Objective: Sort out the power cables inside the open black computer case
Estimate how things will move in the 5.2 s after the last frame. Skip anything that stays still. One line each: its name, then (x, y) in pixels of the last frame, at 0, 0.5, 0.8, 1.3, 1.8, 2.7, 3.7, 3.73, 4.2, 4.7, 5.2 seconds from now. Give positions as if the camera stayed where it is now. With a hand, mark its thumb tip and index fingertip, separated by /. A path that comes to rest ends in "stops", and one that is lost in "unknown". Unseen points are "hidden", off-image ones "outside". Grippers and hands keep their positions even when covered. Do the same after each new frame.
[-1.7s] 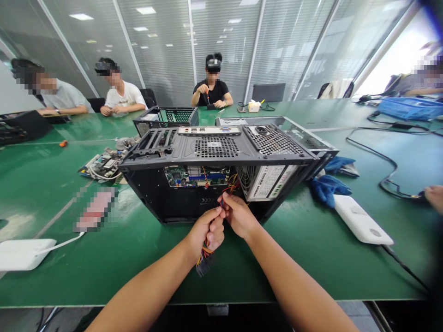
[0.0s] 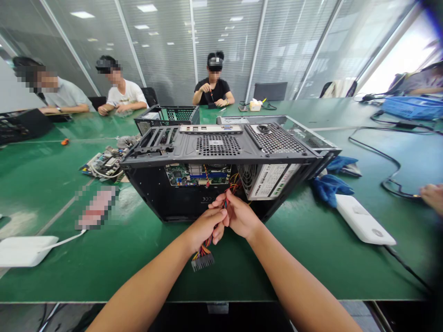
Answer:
multicolored power cable bundle with black connector: (209, 241) (207, 245) (206, 241) (220, 211) stops

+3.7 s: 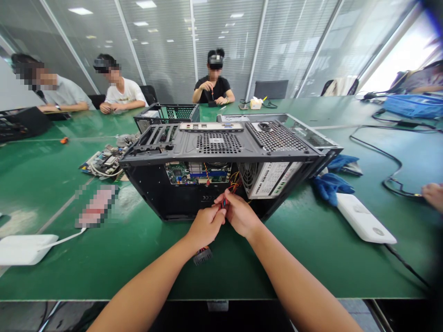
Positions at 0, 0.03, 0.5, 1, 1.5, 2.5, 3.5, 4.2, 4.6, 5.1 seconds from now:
multicolored power cable bundle with black connector: (223, 206) (223, 206) (223, 205) (223, 206) (221, 208) (221, 206) (219, 203) (212, 217) (208, 229) (208, 233)
left hand: (224, 210)/(223, 224) (223, 210)/(223, 223) (222, 212)/(223, 222) (222, 211)/(221, 218) (221, 208)/(223, 225) (221, 211)/(219, 215) (220, 210)/(216, 211) (218, 201)/(227, 214) (225, 207)/(224, 214) (227, 209)/(223, 216)

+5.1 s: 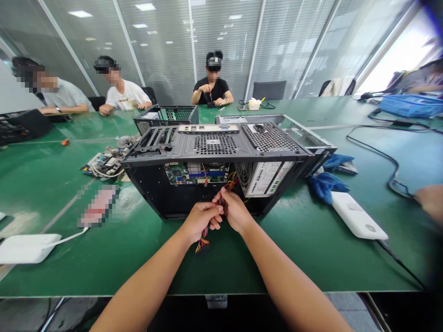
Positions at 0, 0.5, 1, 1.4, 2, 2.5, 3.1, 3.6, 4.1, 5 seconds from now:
multicolored power cable bundle with black connector: (206, 231) (214, 217) (210, 228) (209, 222) (207, 226) (205, 232) (202, 240) (201, 236) (203, 240) (215, 209)

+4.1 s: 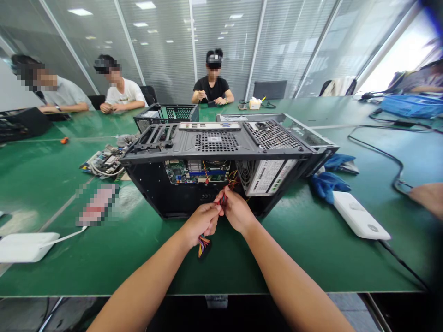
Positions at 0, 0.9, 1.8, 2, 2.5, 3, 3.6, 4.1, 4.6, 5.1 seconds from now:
multicolored power cable bundle with black connector: (203, 240) (216, 208) (218, 203) (219, 203) (209, 226) (220, 204) stops

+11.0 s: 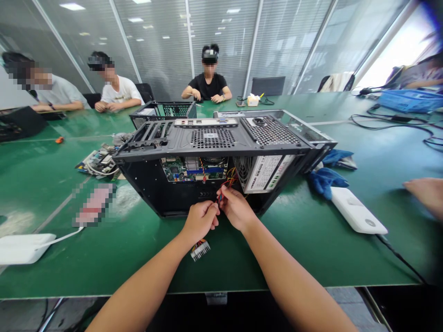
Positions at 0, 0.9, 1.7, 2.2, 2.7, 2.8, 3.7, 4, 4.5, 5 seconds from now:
multicolored power cable bundle with black connector: (218, 200) (219, 201) (217, 201) (217, 200) (218, 201) (218, 201) (218, 201) (219, 201) (218, 201) (208, 225)

